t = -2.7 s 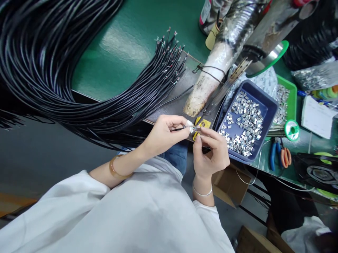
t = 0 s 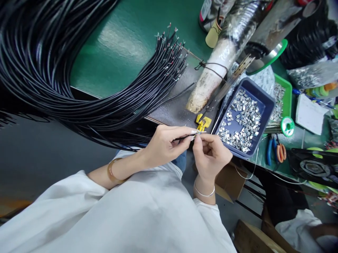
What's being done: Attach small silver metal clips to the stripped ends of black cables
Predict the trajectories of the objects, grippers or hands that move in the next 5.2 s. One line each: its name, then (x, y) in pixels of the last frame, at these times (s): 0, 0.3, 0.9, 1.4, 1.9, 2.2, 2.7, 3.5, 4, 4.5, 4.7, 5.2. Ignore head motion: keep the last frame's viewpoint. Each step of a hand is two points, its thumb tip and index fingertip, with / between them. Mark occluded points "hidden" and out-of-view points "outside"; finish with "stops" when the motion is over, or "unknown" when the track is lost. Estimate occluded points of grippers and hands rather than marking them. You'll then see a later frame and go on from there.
black cable: (181, 138) (177, 133) (181, 126) (182, 127) (169, 156) hidden hidden hidden hidden hidden hidden hidden
black cable: (183, 92) (183, 92) (183, 92) (183, 92) (183, 92) (183, 92) (174, 123) (182, 136) (184, 131) (182, 129) (182, 127) (180, 124)
small silver metal clip: (198, 134) (201, 130) (201, 124) (200, 126) (177, 160) hidden hidden hidden hidden hidden hidden hidden
small silver metal clip: hidden hidden hidden hidden hidden hidden hidden (201, 136) (199, 133) (200, 129) (199, 128) (197, 126)
left hand: (191, 139)/(199, 136) (192, 133)/(195, 133) (196, 126)/(194, 129) (196, 126)/(194, 129) (170, 157)/(168, 163) (179, 117)/(178, 112) (179, 131)/(177, 132) (197, 138)/(199, 138) (198, 135)/(198, 136) (196, 132)/(194, 135) (197, 131)/(195, 133) (196, 126)/(194, 130)
right hand: (197, 137)/(195, 140) (231, 144)/(241, 140) (200, 131)/(201, 132) (198, 133)/(202, 135) (259, 158)/(282, 160) (238, 127)/(241, 130) (239, 127)/(241, 130) (203, 137)/(201, 136) (214, 136)/(210, 133) (203, 136)/(205, 138) (199, 135)/(201, 137) (197, 133)/(199, 135)

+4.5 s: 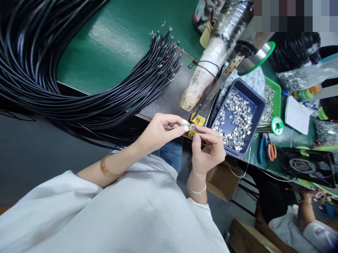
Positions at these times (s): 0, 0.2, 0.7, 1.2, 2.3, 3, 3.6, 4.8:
small silver metal clip: (193, 127) (192, 126) (190, 124) (193, 120) (192, 121) (193, 122) stops
left hand: (189, 130)/(188, 133) (190, 128)/(188, 131) (190, 124)/(187, 128) (191, 121)/(190, 125) (189, 124)/(190, 126) (190, 125)/(189, 127) (190, 124)/(187, 127) (190, 127)/(191, 128)
right hand: (196, 134)/(198, 135) (192, 133)/(194, 135) (191, 132)/(192, 133) (193, 128)/(195, 127) (192, 126)/(193, 126) (193, 126)/(193, 126) (192, 128)/(194, 129) (194, 131)/(196, 133)

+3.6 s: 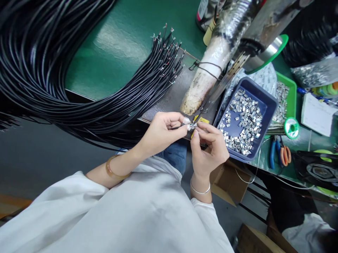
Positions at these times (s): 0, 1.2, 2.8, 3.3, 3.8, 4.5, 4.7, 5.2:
black cable: (177, 126) (174, 130) (174, 129) (165, 139) hidden hidden hidden hidden
black cable: hidden hidden hidden hidden hidden (200, 187) (164, 131) (175, 134)
small silver metal clip: hidden hidden hidden hidden hidden hidden (241, 125) (219, 145)
left hand: (192, 129)/(188, 131) (192, 131)/(192, 133) (187, 130)/(186, 134) (174, 141)/(177, 141) (153, 114)/(153, 106) (195, 193)/(200, 189) (172, 134)/(177, 134) (182, 140)/(182, 138)

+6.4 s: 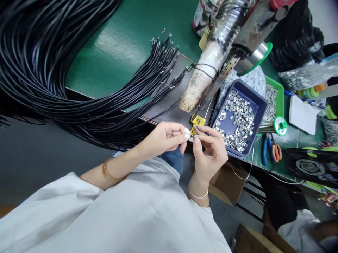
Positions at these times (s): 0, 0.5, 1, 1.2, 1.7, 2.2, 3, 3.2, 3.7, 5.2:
black cable: (179, 134) (175, 127) (175, 125) (175, 123) (175, 122) (175, 123) (175, 124) (176, 124) (176, 125) (174, 127)
small silver metal clip: (193, 136) (191, 129) (192, 125) stops
left hand: (195, 138)/(188, 143) (188, 131)/(185, 135) (189, 126)/(187, 130) (192, 125)/(189, 128) (190, 124)/(189, 127) (189, 126)/(188, 128) (189, 126)/(187, 127) stops
right hand: (197, 137)/(196, 137) (199, 136)/(200, 134) (194, 134)/(194, 133) (193, 132)/(194, 133) (192, 130)/(193, 131) (192, 130)/(193, 132) (192, 129)/(194, 131) (191, 128)/(193, 129) (192, 130)/(195, 133) (194, 131)/(195, 134)

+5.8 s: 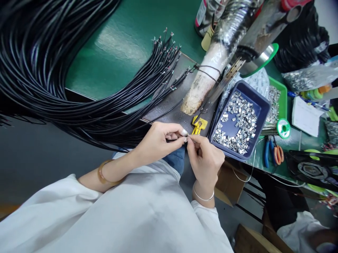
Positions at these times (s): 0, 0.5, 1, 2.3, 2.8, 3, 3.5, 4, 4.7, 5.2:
black cable: (173, 140) (175, 134) (177, 127) hidden hidden hidden hidden hidden hidden hidden
black cable: hidden hidden hidden (169, 112) (169, 112) (169, 112) (168, 112) (189, 139) (182, 139) (175, 138)
small silver metal clip: (188, 137) (193, 135) (195, 127) hidden hidden hidden hidden hidden hidden hidden
small silver metal clip: hidden hidden hidden hidden hidden hidden hidden (211, 138) (198, 138) (194, 135)
left hand: (186, 140)/(186, 142) (187, 141)/(186, 140) (191, 131)/(189, 133) unknown
right hand: (187, 140)/(188, 139) (201, 143)/(201, 140) (194, 136)/(195, 138) (235, 131)/(234, 134) (235, 126)/(236, 130) (236, 127)/(237, 130) (231, 128)/(233, 130) (213, 141)/(217, 147) (199, 140)/(198, 140) (195, 138)/(195, 137)

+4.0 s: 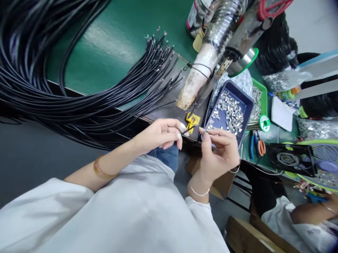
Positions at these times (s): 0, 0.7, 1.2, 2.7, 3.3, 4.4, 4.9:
black cable: (184, 133) (177, 133) (171, 133) (171, 134) (169, 131) (173, 121) (173, 121)
small silver metal clip: (204, 131) (192, 132) (188, 129) (188, 133) (185, 131) (188, 120) (189, 121)
left hand: (186, 139)/(185, 137) (192, 137)/(184, 145) (187, 133)/(185, 136) (189, 138)/(183, 141) (184, 134)/(180, 136) (186, 122)/(186, 124) (185, 124)/(186, 126)
right hand: (206, 134)/(209, 139) (193, 134)/(192, 134) (190, 133)/(189, 131) (188, 135)/(188, 132) (201, 139)/(200, 135) (188, 126)/(188, 125) (189, 126)/(189, 125)

